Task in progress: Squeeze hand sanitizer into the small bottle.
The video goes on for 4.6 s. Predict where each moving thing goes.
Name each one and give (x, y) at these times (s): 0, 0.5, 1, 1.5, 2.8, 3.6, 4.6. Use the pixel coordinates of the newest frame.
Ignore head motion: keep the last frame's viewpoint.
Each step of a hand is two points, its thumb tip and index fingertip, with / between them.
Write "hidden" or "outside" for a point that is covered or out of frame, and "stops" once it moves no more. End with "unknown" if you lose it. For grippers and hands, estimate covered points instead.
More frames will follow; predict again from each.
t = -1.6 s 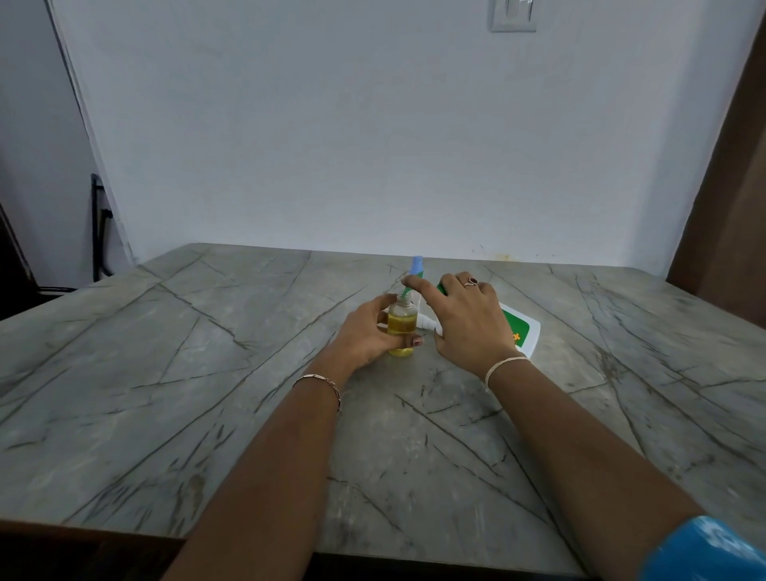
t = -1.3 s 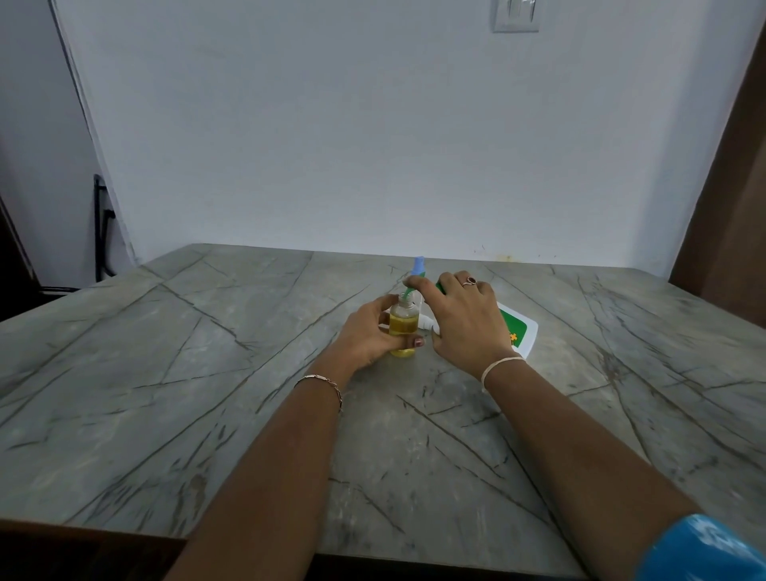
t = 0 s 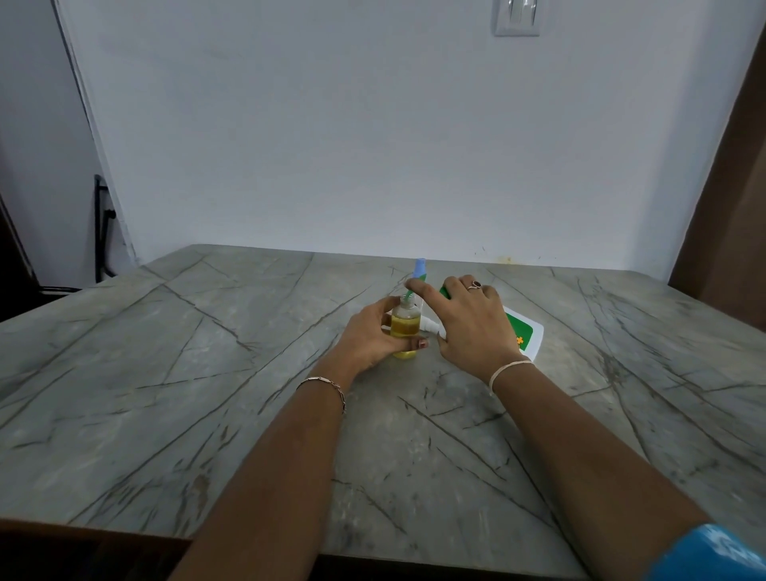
right hand: (439, 332)/(414, 279) (433, 328)/(412, 274) (432, 328)/(414, 275) (431, 327)/(413, 274) (431, 328)/(412, 275) (432, 327)/(412, 274) (447, 308)/(456, 236)

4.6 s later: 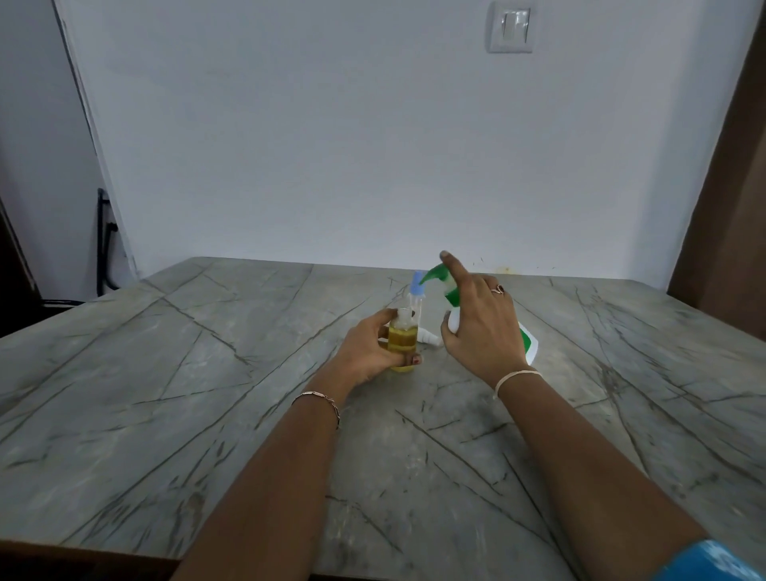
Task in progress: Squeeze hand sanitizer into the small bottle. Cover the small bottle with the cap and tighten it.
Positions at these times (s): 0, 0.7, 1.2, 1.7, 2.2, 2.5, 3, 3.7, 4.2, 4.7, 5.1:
white sanitizer bottle with green pump: (485, 326) (511, 323) (517, 318) stops
small clear bottle of yellow liquid: (403, 343) (402, 343) (386, 339) (373, 335) (372, 334) (372, 333) (378, 336) (407, 349) stops
white spray cap with tube: (427, 338) (427, 338) (427, 338) (427, 338) (420, 332) (419, 333) (441, 295) (463, 255) (452, 257) (420, 276) (413, 298)
left hand: (424, 360)/(405, 312) (425, 361)/(401, 313) (406, 354)/(379, 321) (393, 349)/(363, 316) (391, 345)/(361, 313) (392, 345)/(360, 312) (398, 342)/(370, 314) (422, 359)/(403, 325) stops
right hand: (444, 320)/(451, 249) (487, 294)/(537, 244) (486, 284)/(554, 247) (438, 305)/(442, 265) (414, 335)/(421, 318) (415, 337)/(422, 325) (426, 292)/(434, 292) (454, 256)/(455, 249) (446, 258)/(446, 246) (415, 279)/(414, 266) (410, 302)/(404, 290)

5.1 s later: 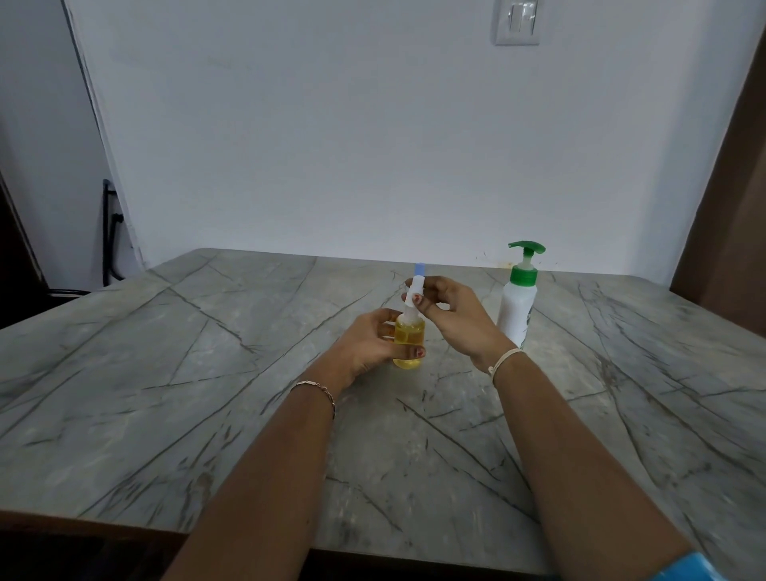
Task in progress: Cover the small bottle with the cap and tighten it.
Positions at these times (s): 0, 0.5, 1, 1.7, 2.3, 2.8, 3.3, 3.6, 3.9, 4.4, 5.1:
right hand: (412, 294)/(406, 282) (412, 301)/(404, 291) (404, 303)/(410, 292) (406, 299)/(409, 285) (409, 299)/(403, 285) (422, 289)/(410, 284) (409, 302)/(403, 289) (401, 307)/(413, 292) (411, 302)/(402, 291) (416, 304)/(408, 290) (409, 304)/(403, 292)

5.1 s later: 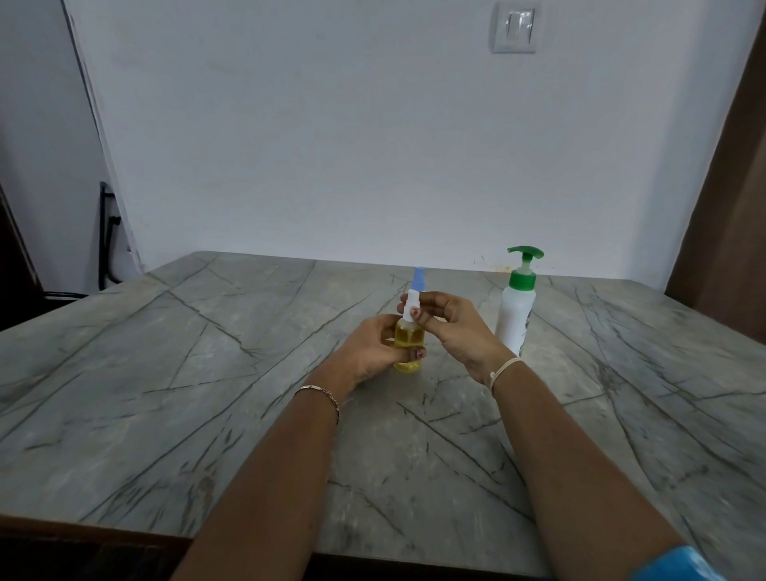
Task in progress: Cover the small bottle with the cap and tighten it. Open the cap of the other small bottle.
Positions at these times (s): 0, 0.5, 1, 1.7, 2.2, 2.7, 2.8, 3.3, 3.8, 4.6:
small clear bottle of yellow liquid: (408, 345) (408, 346) (408, 345) (369, 328) (360, 321) (361, 321) (363, 321) (367, 314) stops
white spray cap with tube: (412, 304) (413, 303) (412, 302) (371, 292) (362, 287) (363, 287) (363, 287) (369, 282) stops
small clear bottle with blue cap: (416, 298) (416, 298) (416, 298) (416, 298) (416, 298) (416, 298) (416, 298) (414, 299) (406, 310) (371, 355)
left hand: (427, 352)/(413, 323) (427, 353)/(415, 325) (427, 352)/(415, 324) (392, 330)/(363, 306) (382, 324)/(350, 302) (383, 326)/(345, 309) (382, 327)/(345, 310) (380, 328)/(352, 309) (366, 329)/(345, 316) (388, 365)/(382, 346)
right hand: (409, 307)/(403, 296) (406, 310)/(410, 299) (404, 312)/(409, 299) (426, 315)/(424, 300) (426, 315)/(433, 306) (407, 320)/(432, 298) (405, 320)/(435, 296) (399, 312)/(417, 304) (390, 327)/(404, 316) (381, 383)/(382, 351)

